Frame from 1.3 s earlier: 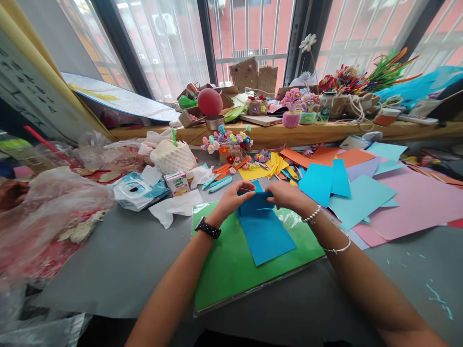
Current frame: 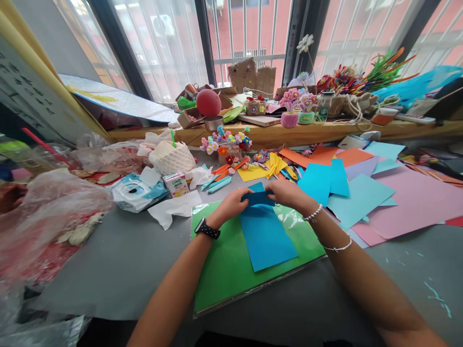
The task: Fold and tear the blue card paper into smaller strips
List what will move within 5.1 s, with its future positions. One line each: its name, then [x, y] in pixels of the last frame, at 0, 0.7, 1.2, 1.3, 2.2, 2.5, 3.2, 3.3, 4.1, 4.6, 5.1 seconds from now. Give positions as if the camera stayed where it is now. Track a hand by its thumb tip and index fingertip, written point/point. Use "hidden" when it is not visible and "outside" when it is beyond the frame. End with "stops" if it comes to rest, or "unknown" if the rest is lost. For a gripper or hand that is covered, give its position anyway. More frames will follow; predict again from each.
small folded blue card: [258, 198] [257, 188] [251, 183] [249, 184] [243, 179] [252, 197] [255, 214] stops
long blue card sheet: [265, 233] [265, 233] [265, 233] [265, 233] [265, 224] [274, 173] [299, 124] [294, 127] [241, 152] [230, 148] [207, 144]
yellow card sheet: [252, 173] [252, 173] [252, 173] [252, 173] [252, 173] [252, 173] [252, 173] [252, 173] [252, 173] [248, 166] [262, 142]
left hand: [247, 202]/[257, 196] [249, 186]/[246, 185] [250, 186]/[248, 185] [248, 186]/[246, 185] [239, 176]/[235, 181] [249, 190]/[246, 193] [253, 202]/[247, 201] [254, 197]/[247, 194] [227, 172]/[227, 177] [220, 170]/[221, 173] [207, 172]/[209, 171]
right hand: [269, 197]/[268, 198] [262, 184]/[264, 189] [256, 183]/[261, 193] [258, 183]/[263, 193] [262, 191]/[265, 191] [293, 158]/[298, 160] [321, 139]/[326, 142] [317, 140]/[323, 144] [263, 176]/[262, 175] [257, 167]/[256, 170] [286, 147]/[285, 147]

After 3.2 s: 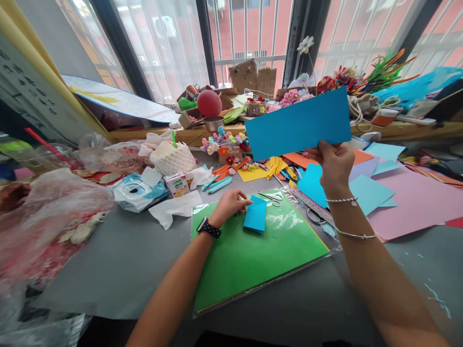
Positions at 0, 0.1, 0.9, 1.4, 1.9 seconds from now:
long blue card sheet: [298, 125] [294, 128] [244, 153] [234, 150] [211, 145]
yellow card sheet: [252, 173] [252, 173] [252, 173] [248, 166] [260, 143]
left hand: [253, 202]/[247, 201] [254, 198]/[247, 195] [227, 173]/[228, 177] [220, 171]/[222, 173] [207, 173]/[209, 172]
right hand: [321, 140]/[326, 143] [316, 141]/[322, 145] [263, 177]/[262, 176] [257, 168]/[256, 170] [286, 148]/[285, 148]

